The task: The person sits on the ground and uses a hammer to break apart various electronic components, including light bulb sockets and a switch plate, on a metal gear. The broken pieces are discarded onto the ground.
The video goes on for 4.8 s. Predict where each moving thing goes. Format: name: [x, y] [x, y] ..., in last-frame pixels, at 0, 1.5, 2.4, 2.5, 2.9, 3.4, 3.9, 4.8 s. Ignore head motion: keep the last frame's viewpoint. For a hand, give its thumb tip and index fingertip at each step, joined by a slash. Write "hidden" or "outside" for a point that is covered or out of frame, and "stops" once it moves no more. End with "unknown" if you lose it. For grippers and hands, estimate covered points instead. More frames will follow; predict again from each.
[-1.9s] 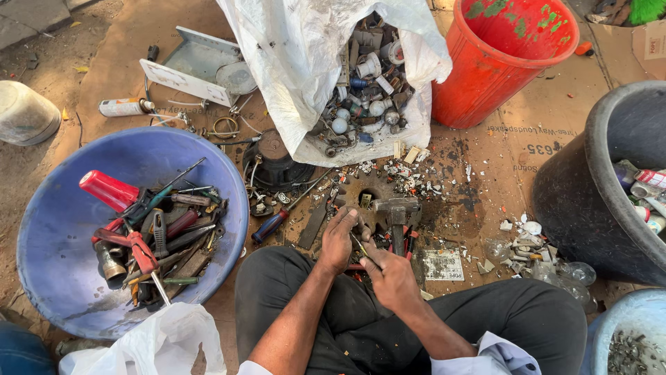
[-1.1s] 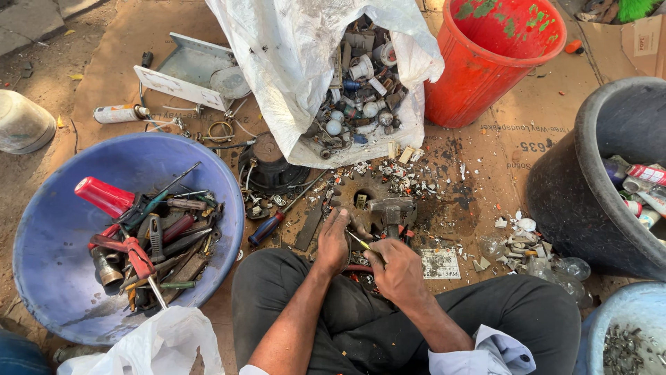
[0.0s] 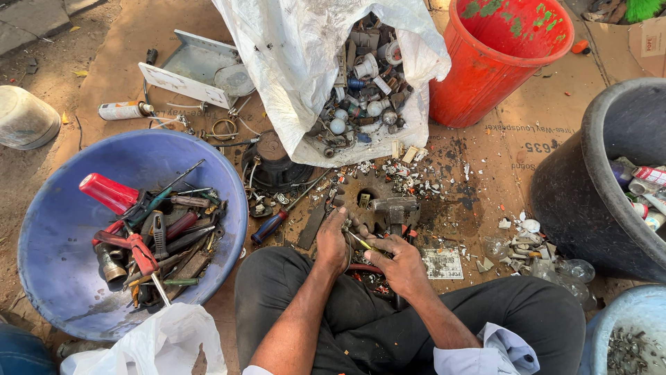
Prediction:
small yellow screwdriver: [366, 245] [374, 249] [382, 250] [384, 244] [359, 283] [538, 151] [423, 203] [396, 251]
small white switch piece: [347, 225] hidden hidden hidden [314, 211] [326, 210] [362, 214] [374, 242]
left hand: [341, 210]/[349, 217] [350, 214]/[358, 222] [347, 212]/[359, 218] [349, 218]/[361, 223] [303, 199]/[312, 204] [315, 201]/[326, 198] [350, 202]/[371, 203] [362, 228]/[378, 234]
right hand: [367, 255]/[370, 242] [372, 254]/[381, 250] [375, 249]/[385, 239] [367, 245]/[363, 252] [341, 279]/[343, 283] [510, 130]/[497, 134] [394, 200]/[393, 192] [370, 256]/[393, 233]

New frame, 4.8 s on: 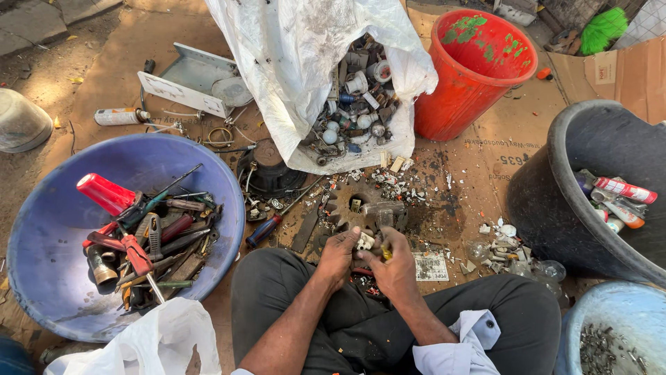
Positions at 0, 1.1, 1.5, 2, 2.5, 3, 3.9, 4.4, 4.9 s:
metal hammer: [384, 218] [384, 218] [370, 210] [363, 210] [375, 228] [378, 232] stops
small yellow screwdriver: [386, 250] hidden hidden hidden [412, 252] stops
small white switch piece: [365, 242] [335, 224] [337, 224] [337, 223] [337, 219] [321, 213] [330, 243] [337, 264] [343, 243]
left hand: [355, 229]/[369, 235] [331, 230]/[328, 219] [332, 228]/[328, 221] [332, 225]/[332, 223] [335, 219]/[338, 221] [322, 220]/[317, 211] [341, 240]/[339, 246] [344, 244]/[345, 248] [339, 241]/[349, 231]
right hand: [362, 255]/[383, 234] [387, 237]/[386, 239] [370, 238]/[379, 229] [364, 234]/[370, 227] [371, 238]/[374, 237] [370, 238]/[372, 238] [369, 250]/[379, 243] [371, 246]/[368, 233] [542, 289]/[541, 279]

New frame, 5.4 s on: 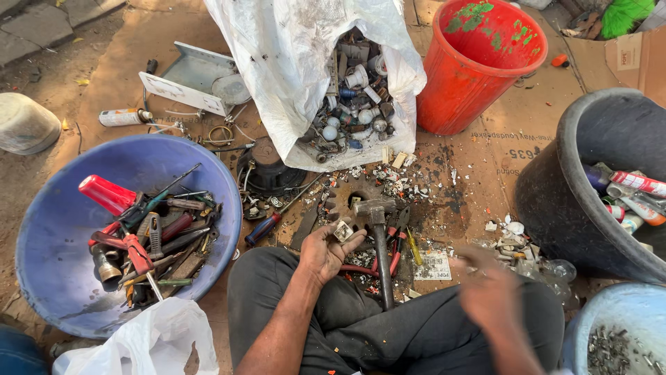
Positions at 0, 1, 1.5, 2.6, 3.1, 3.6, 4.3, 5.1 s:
metal hammer: [378, 231] [378, 231] [378, 231] [363, 221] [360, 229] [355, 221] [380, 224] [373, 222]
small white switch piece: [342, 231] [352, 233] [351, 229] hidden hidden hidden [346, 219] [359, 234]
left hand: [332, 223]/[347, 222] [351, 237]/[351, 229] [349, 235]/[345, 219] [333, 238]/[330, 203] [332, 232]/[326, 198] [335, 235]/[328, 201] [333, 224]/[341, 219] [352, 233]/[354, 233]
right hand: [458, 267]/[463, 252] [361, 237]/[361, 231] [360, 237]/[360, 225] [367, 244]/[377, 226] [371, 247]/[378, 224] [369, 239]/[377, 221] [370, 236]/[378, 222] [363, 239]/[367, 231]

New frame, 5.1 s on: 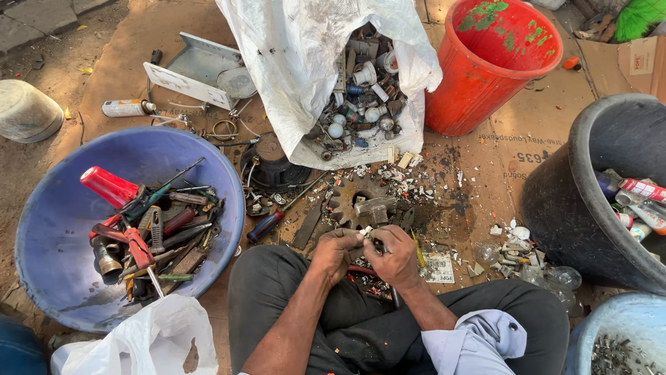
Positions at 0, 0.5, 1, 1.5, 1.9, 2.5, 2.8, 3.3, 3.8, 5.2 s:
small white switch piece: [364, 235] [356, 224] [399, 246] hidden hidden hidden hidden hidden hidden hidden
small metal bulb socket: hidden hidden hidden hidden hidden hidden hidden [349, 146] [371, 231] [386, 284]
left hand: [357, 234]/[359, 234] [341, 224]/[349, 217] [395, 256]/[393, 228] [283, 199]/[274, 195] [255, 199]/[243, 195] [326, 161]/[323, 153] [355, 138]/[354, 141] [353, 143]/[354, 139] [361, 231]/[363, 220] [377, 290]/[383, 278]
right hand: [368, 241]/[373, 233] [505, 263]/[509, 255] [512, 310]/[516, 293] [542, 347]/[541, 333] [465, 328]/[465, 313] [365, 252]/[389, 238] [369, 255]/[391, 236] [367, 254]/[386, 241] [382, 241]/[380, 232] [399, 282]/[388, 286]

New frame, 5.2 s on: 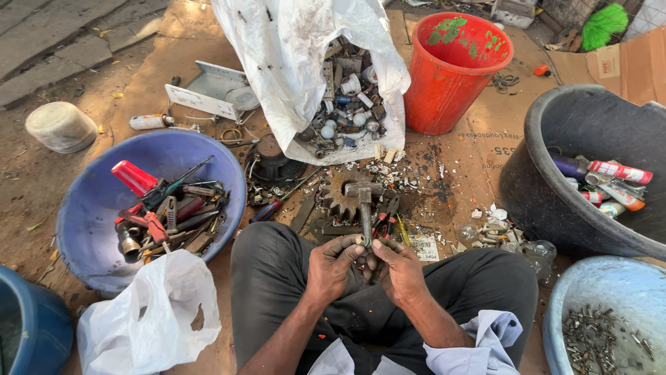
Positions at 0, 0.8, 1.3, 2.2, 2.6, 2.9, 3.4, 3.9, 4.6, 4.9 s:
metal hammer: [365, 209] [365, 209] [365, 209] [365, 209] [365, 209] [365, 209] [365, 209] [365, 204] [355, 186] [353, 180]
small metal bulb socket: [367, 245] [360, 247] [353, 240] [360, 231] [303, 184] [274, 171] [274, 166] [325, 200] [329, 202] [331, 203]
left hand: [359, 248]/[365, 240] [358, 250]/[362, 243] [349, 241]/[356, 241] [349, 227]/[355, 234] [313, 186]/[314, 185] [276, 170]/[273, 167] [275, 168]/[273, 167] [324, 205]/[325, 198] [332, 203]/[328, 196] [332, 204]/[328, 197]
right hand: [378, 243]/[370, 248] [365, 254]/[365, 243] [358, 248]/[360, 235] [361, 238]/[361, 227] [361, 206]/[364, 199] [350, 224]/[351, 219] [352, 227]/[352, 223] [365, 215]/[368, 225] [361, 213]/[362, 216] [360, 214]/[361, 218]

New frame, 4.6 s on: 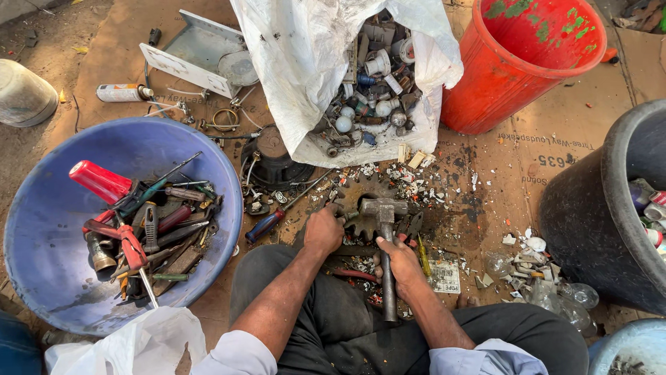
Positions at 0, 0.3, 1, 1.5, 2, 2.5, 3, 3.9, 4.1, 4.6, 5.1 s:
metal hammer: [386, 231] [388, 231] [381, 236] [324, 261] [324, 261] [324, 261] [324, 261] [324, 261] [324, 261] [324, 261] [381, 241]
small metal bulb socket: [340, 218] [343, 219] [345, 220] [350, 217] [349, 215] [353, 217] [354, 214] [347, 205] stops
flat dark metal file: [357, 250] [357, 250] [357, 250] [354, 248] [359, 250] [385, 233] [361, 214] hidden hidden hidden hidden
left hand: [344, 221]/[340, 209] [344, 222]/[339, 210] [345, 221]/[341, 211] [345, 219]/[344, 209] [344, 218]/[345, 210] [341, 221]/[344, 216] [343, 221]/[341, 215] [343, 216]/[346, 201] [342, 218]/[349, 205] [351, 215]/[352, 213] [353, 213]/[354, 207]
right hand: [380, 239]/[379, 240] [379, 240]/[378, 241] [381, 251]/[390, 238] [350, 262]/[356, 253] [366, 254]/[362, 242] [392, 246]/[392, 228] [376, 211]/[360, 204] [371, 215]/[354, 207] [373, 213]/[355, 207] [357, 214]/[343, 202] [389, 259]/[398, 252]

